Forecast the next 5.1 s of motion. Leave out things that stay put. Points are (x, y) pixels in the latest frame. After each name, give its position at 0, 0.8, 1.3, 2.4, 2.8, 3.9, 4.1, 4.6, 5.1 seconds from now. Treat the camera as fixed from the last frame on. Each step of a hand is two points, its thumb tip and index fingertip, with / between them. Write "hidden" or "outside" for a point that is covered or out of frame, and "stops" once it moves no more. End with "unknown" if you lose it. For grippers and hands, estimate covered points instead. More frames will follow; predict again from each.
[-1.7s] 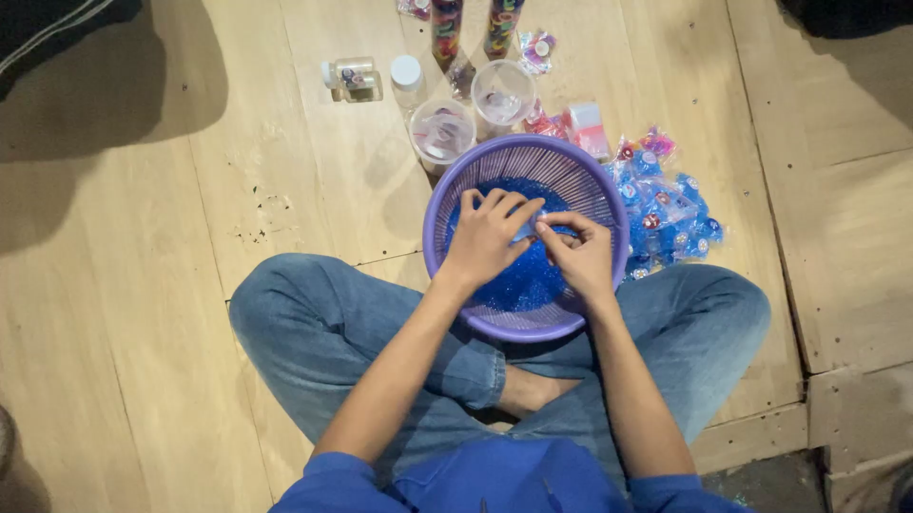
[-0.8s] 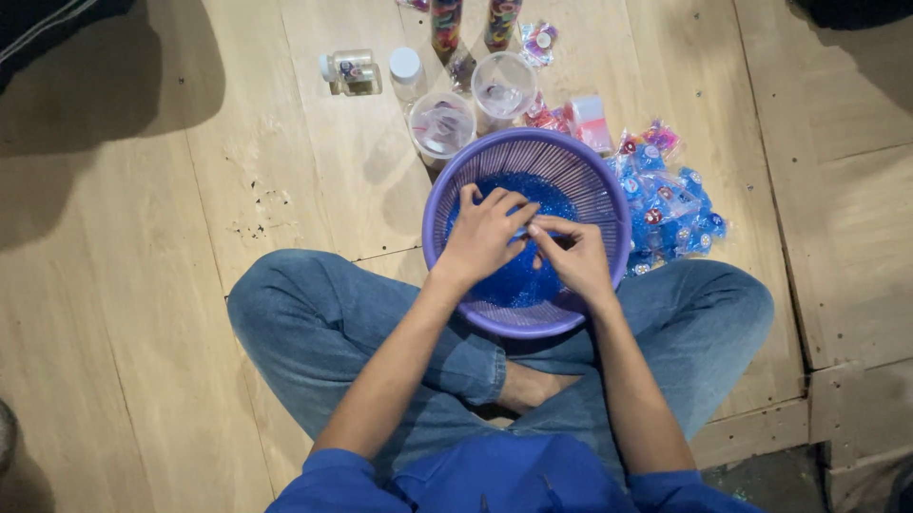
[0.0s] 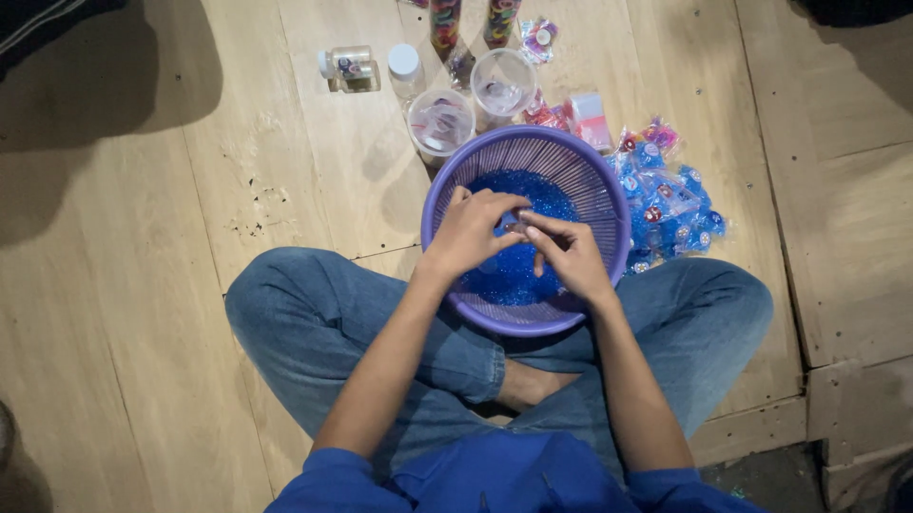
small clear zip bag with red charm: (511, 222) (490, 196) (481, 184) (497, 196) (500, 195) (509, 210) (508, 207) (480, 186) (487, 181)
clear plastic spoon: hidden (523, 230) (528, 211) (528, 209) (552, 220) (556, 202) (560, 195) (529, 218) (513, 231)
left hand: (520, 241)/(527, 206) (487, 161)/(515, 176) (468, 153)/(503, 174) (519, 203)/(516, 170) (519, 205)/(519, 173) (531, 226)/(530, 189) (530, 218)/(529, 183) (468, 160)/(506, 155) (498, 174)/(501, 149)
right hand: (527, 232)/(518, 211) (537, 243)/(540, 233) (547, 216)/(542, 209) (534, 215)/(528, 209) (569, 217)/(559, 216) (581, 202)/(573, 197) (588, 198)/(577, 190) (542, 220)/(533, 212) (530, 226)/(523, 224)

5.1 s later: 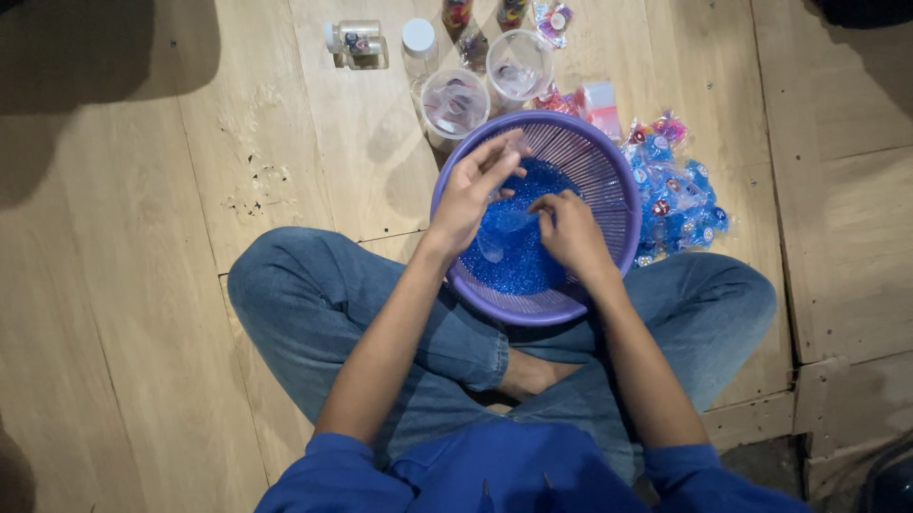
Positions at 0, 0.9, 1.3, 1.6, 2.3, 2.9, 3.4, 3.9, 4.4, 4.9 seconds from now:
small clear zip bag with red charm: (504, 164) (524, 184) (522, 182) (508, 168) (506, 166) (517, 174) (527, 184) (521, 175) (504, 178) (516, 166)
clear plastic spoon: (522, 218) (584, 180) (575, 175) (582, 173) (526, 229) (584, 191) (585, 178) (593, 166) (537, 231) (533, 228)
left hand: (517, 156)/(518, 131) (542, 201)/(542, 163) (546, 197)/(544, 158) (500, 150)/(525, 134) (513, 152)/(520, 135) (544, 192)/(535, 148) (549, 204)/(549, 162) (548, 186)/(535, 150) (522, 166)/(521, 153) (486, 137)/(525, 128)
right hand: (540, 213)/(532, 210) (612, 181)/(599, 177) (602, 181)/(592, 169) (609, 183)/(597, 169) (547, 226)/(538, 222) (612, 190)/(597, 189) (613, 179)/(601, 173) (625, 175)/(610, 161) (552, 232)/(545, 227) (548, 235)/(540, 230)

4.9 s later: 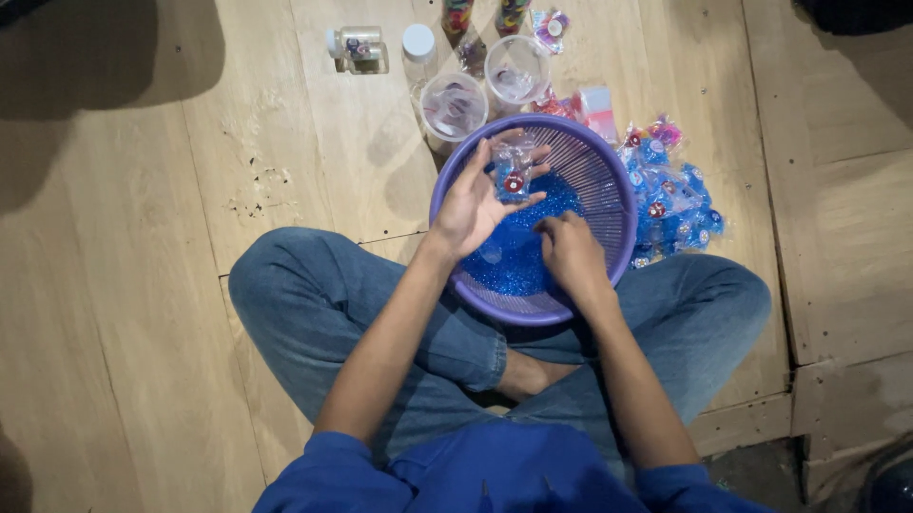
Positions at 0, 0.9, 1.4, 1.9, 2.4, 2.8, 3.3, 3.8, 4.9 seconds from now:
small clear zip bag with red charm: (512, 168) (522, 183) (528, 187) (520, 177) (498, 178) (495, 175) (514, 188) (536, 211) (507, 180)
clear plastic spoon: (529, 231) (593, 185) (581, 182) (589, 166) (537, 225) (531, 230) (561, 215) (583, 208) (542, 237)
left hand: (482, 140)/(520, 132) (542, 199)/(539, 157) (546, 204)/(547, 167) (538, 183)/(536, 150) (489, 150)/(508, 148) (531, 175)/(514, 149) (539, 202)/(537, 164) (546, 229)/(550, 191) (519, 159)/(521, 145)
right hand: (544, 237)/(537, 232) (623, 191)/(609, 187) (607, 187)/(598, 180) (623, 177)/(608, 162) (552, 227)/(546, 220) (546, 229)/(540, 226) (580, 215)/(569, 211) (606, 209)/(595, 204) (559, 236)/(554, 229)

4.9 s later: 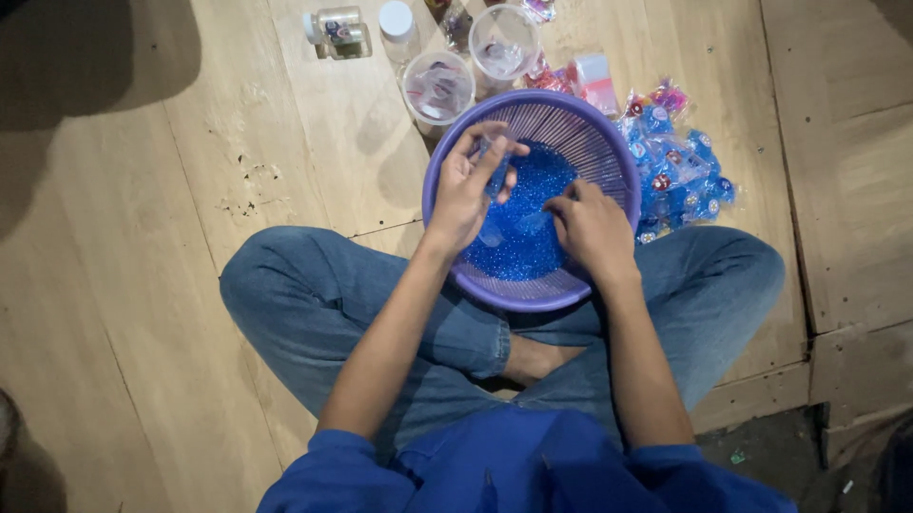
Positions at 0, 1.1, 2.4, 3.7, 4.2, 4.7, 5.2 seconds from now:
small clear zip bag with red charm: (494, 164) (495, 157) (522, 189) (532, 212) (548, 213) (549, 212) (555, 223)
clear plastic spoon: (538, 219) (534, 235) (571, 183) hidden hidden hidden hidden
left hand: (504, 141)/(506, 126) (473, 128)/(506, 126) (543, 210)/(539, 172) (522, 196)/(524, 193) (536, 197)/(536, 190) (545, 196)/(538, 181) (555, 210)/(553, 195)
right hand: (556, 217)/(550, 210) (551, 230)/(544, 225) (589, 185)/(581, 176) (551, 199)/(554, 192) (557, 205)/(559, 189) (565, 205)/(566, 195) (572, 210)/(573, 212)

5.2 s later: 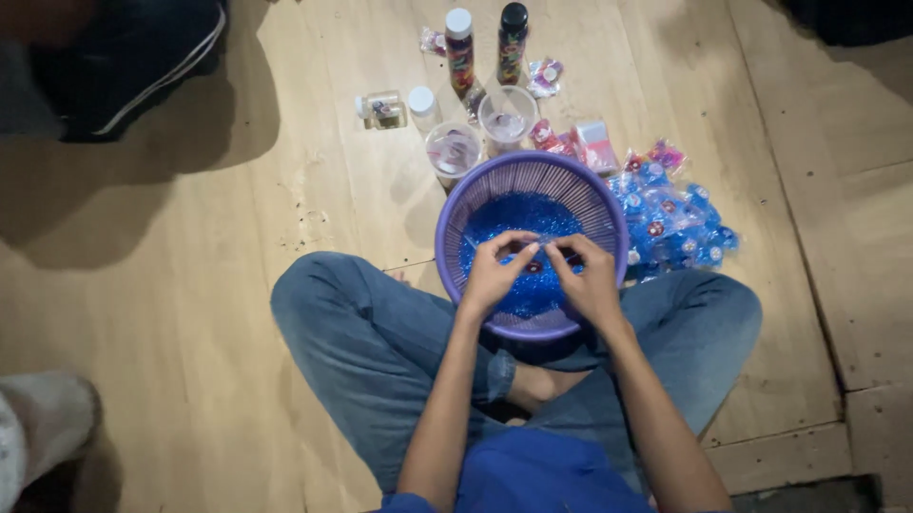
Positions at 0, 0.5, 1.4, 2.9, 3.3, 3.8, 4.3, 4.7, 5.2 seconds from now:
small clear zip bag with red charm: (536, 258) (538, 261) (534, 258) (533, 251) (535, 256) (610, 213) (680, 196) hidden hidden
left hand: (538, 248)/(537, 235) (538, 251)/(536, 238) (535, 246)/(533, 237) (522, 238)/(529, 234) (535, 248)/(536, 242) (515, 233)/(522, 216) (528, 253)/(527, 258) (515, 240)/(512, 242) (505, 239)/(505, 235)
right hand: (548, 246)/(550, 248) (547, 247)/(549, 250) (544, 243)/(544, 245) (549, 240)/(549, 238) (543, 245)/(544, 241) (634, 207)/(633, 213) (684, 195)/(689, 194) (572, 161)/(579, 162) (513, 119)/(503, 111)

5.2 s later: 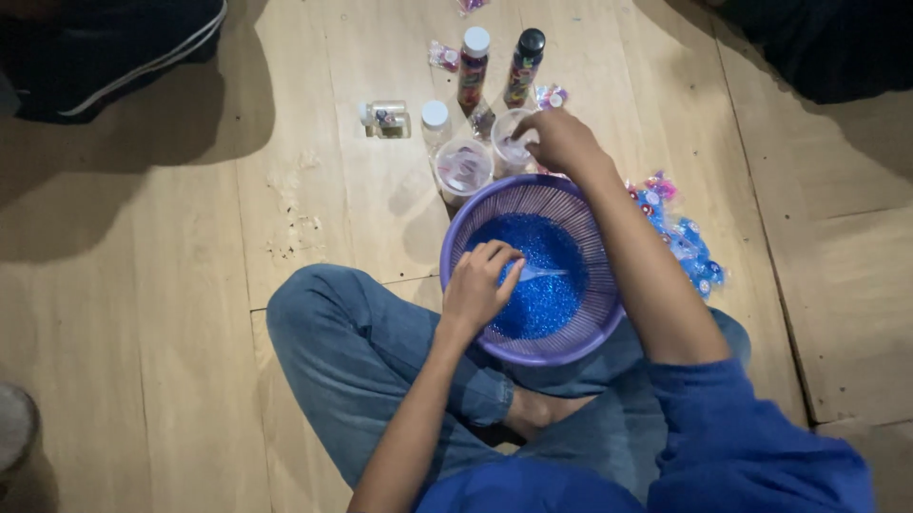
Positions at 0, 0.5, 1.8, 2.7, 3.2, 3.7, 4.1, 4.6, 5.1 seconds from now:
small clear zip bag with round sticker: hidden (533, 140) (534, 276) (570, 272) (570, 270) (541, 277) (545, 263) (538, 264) (540, 270)
small clear zip bag with pink strip: hidden (533, 138) (537, 267) (529, 212) hidden hidden hidden hidden hidden
left hand: (522, 265)/(521, 261) (522, 260)/(520, 257) (522, 262)/(537, 253) (518, 206)/(520, 199) (555, 151)/(541, 114) (532, 256)/(542, 267) (530, 259)/(527, 247) (548, 273)/(545, 248) (545, 280)/(543, 276)
right hand: (527, 145)/(518, 136) (535, 129)/(524, 118) (538, 298)/(534, 291) (589, 278)/(591, 272) (592, 277)/(591, 275) (564, 286)/(563, 281) (559, 278)/(581, 246) (563, 272)/(564, 268) (552, 277)/(561, 269)

